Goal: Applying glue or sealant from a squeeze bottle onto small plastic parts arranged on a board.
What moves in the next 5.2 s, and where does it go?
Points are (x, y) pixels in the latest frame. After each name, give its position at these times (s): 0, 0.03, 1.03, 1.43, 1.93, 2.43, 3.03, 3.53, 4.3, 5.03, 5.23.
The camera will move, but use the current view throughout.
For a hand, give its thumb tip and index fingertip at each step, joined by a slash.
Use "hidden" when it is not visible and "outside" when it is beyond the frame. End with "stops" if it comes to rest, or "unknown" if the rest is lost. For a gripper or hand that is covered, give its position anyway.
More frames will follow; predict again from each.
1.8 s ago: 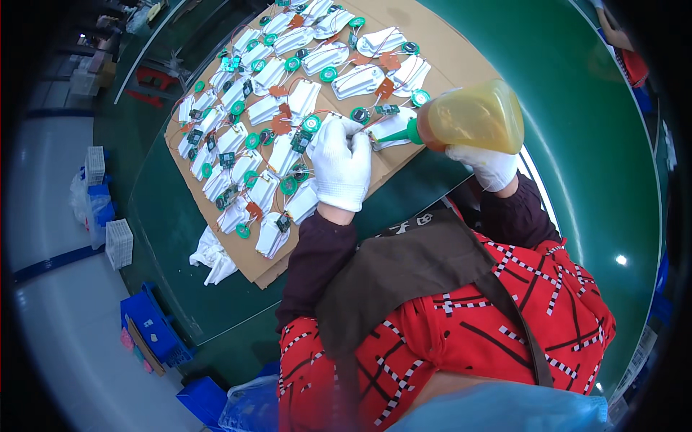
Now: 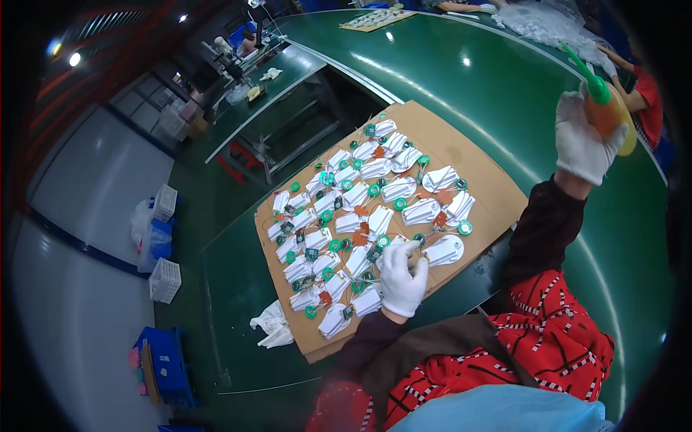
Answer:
squeeze bottle of amber glue with green nozzle: (608, 113) (607, 116) (618, 131) (612, 124) (615, 124) (615, 123) (616, 123) (618, 126) (615, 131) (616, 140) (622, 147)
right hand: (621, 129)/(593, 89) (623, 136)/(597, 92) (628, 153)/(612, 110) (622, 144)/(607, 104) (621, 137)/(606, 101) unknown

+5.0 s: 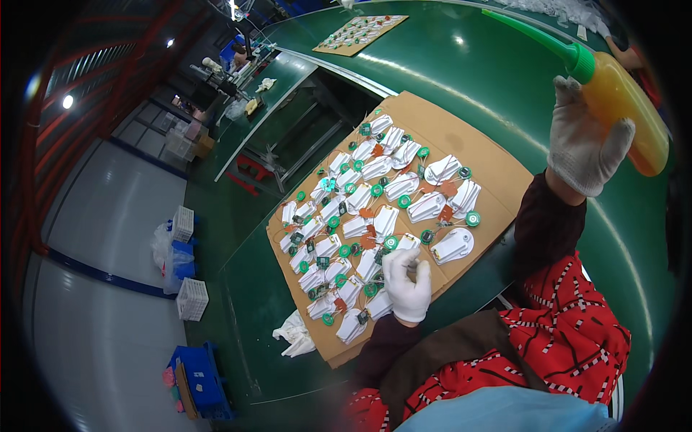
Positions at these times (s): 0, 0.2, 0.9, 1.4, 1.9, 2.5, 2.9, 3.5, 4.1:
squeeze bottle of amber glue with green nozzle: (621, 106) (629, 114) hidden hidden hidden (505, 152) (450, 162) (440, 172) (444, 171)
left hand: (422, 263)/(416, 252) (427, 265)/(420, 254) (392, 238)/(390, 227) (418, 208)/(416, 203) (419, 207)/(411, 209) (403, 203)/(399, 201) (404, 205)/(402, 205) stops
right hand: (633, 140)/(616, 82) (637, 144)/(620, 87) (592, 141)/(568, 90) (624, 150)/(598, 88) unknown

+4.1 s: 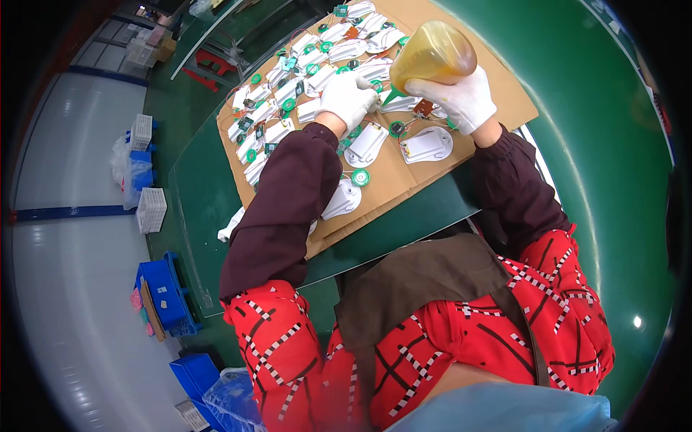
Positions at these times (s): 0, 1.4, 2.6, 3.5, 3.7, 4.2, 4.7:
squeeze bottle of amber glue with green nozzle: (431, 59) (425, 58) (438, 73) (456, 42) (445, 48) (437, 57) (438, 60)
left hand: (374, 94)/(375, 98) (375, 96)/(372, 95) (375, 96)/(372, 96) (355, 83)/(355, 78) (369, 91)/(368, 84) (378, 81)/(376, 79) (396, 74)/(386, 81)
right hand: (412, 86)/(416, 66) (407, 84)/(414, 58) (417, 99)/(422, 76) (444, 60)/(445, 34) (426, 67)/(428, 51) (418, 78)/(421, 59) (417, 88)/(425, 56)

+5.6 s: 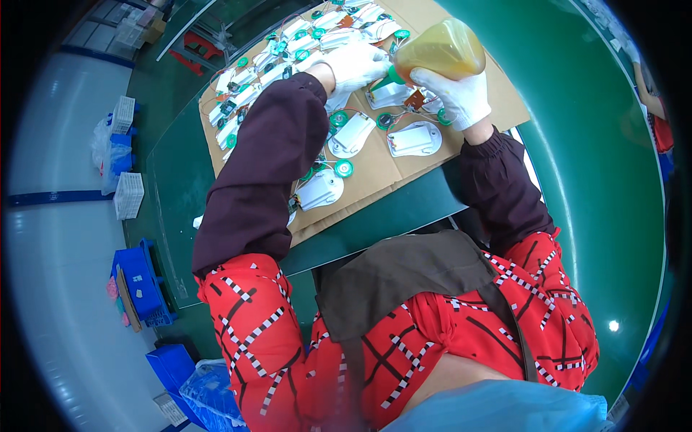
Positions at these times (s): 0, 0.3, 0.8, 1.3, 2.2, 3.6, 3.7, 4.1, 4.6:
squeeze bottle of amber glue with green nozzle: (437, 54) (437, 53) (437, 54) (444, 53) (446, 51) (507, 47) (522, 47) (521, 40) outside
left hand: (388, 71)/(385, 72) (383, 71)/(383, 69) (373, 81)/(376, 73) (368, 82)/(365, 77) (371, 82)/(365, 77) (370, 83)/(363, 76) (365, 81)/(359, 75) (364, 55)/(357, 50) (351, 57)/(344, 49)
right hand: (413, 77)/(423, 46) (415, 74)/(424, 50) (416, 71)/(421, 54) (425, 67)/(429, 50) (437, 60)/(435, 49) (512, 51)/(496, 32) (537, 56)/(509, 30) (538, 46)/(508, 25) outside

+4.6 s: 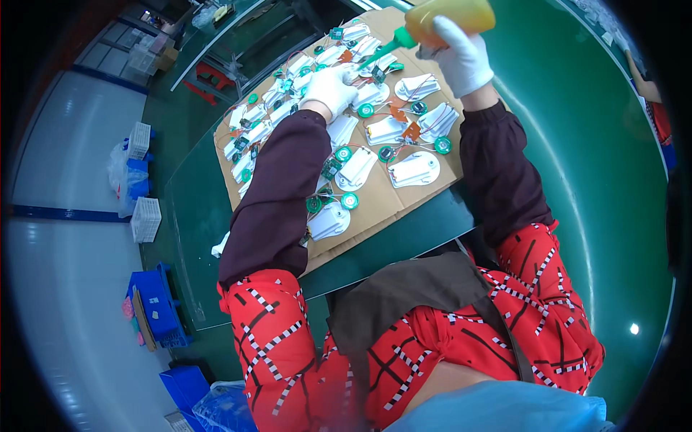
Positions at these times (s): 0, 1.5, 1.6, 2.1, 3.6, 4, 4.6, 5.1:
squeeze bottle of amber glue with green nozzle: (446, 18) (394, 50) (398, 48) (399, 48) (392, 64) (390, 64) (386, 80) (413, 39)
left hand: (351, 92)/(345, 84) (352, 93)/(349, 92) (351, 93)/(349, 92) (351, 94)/(347, 93) (345, 96)/(343, 91) (345, 99)/(343, 94) (345, 101)/(344, 99) (346, 96)/(340, 92)
right hand: (442, 20)/(430, 10) (376, 78)/(385, 60) (381, 72)/(388, 56) (382, 69)/(389, 53) (377, 90)/(384, 62) (375, 91)/(383, 62) (376, 104)/(382, 64) (397, 60)/(398, 42)

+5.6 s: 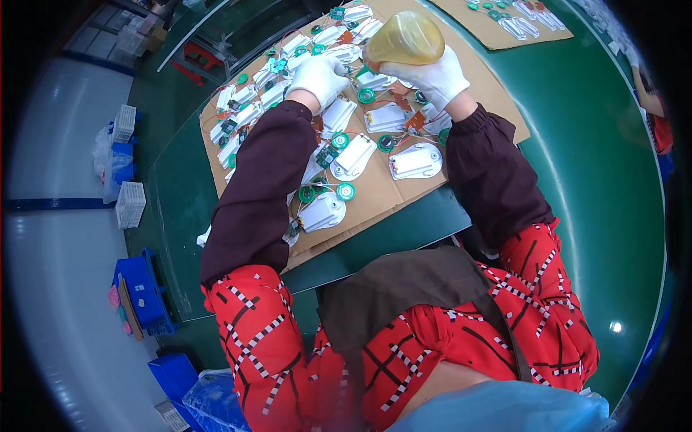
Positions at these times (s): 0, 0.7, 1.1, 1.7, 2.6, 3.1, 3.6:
squeeze bottle of amber glue with green nozzle: (403, 42) (407, 40) (413, 34) (523, 21) (583, 84) (579, 77) (563, 48)
cardboard sheet loaded with white plastic parts: (506, 18) (506, 18) (506, 18) (506, 18) (514, 7) (514, 13) outside
left hand: (344, 81)/(338, 76) (345, 79)/(340, 76) (346, 79)/(340, 76) (327, 50)/(329, 41) (326, 57)/(325, 53) (327, 63)/(324, 59) (320, 63)/(318, 61)
right hand: (381, 70)/(392, 43) (382, 68)/(394, 41) (394, 55)/(401, 39) (532, 22)/(505, 2) (581, 73)/(577, 73) (579, 67)/(577, 67) (564, 39)/(561, 40)

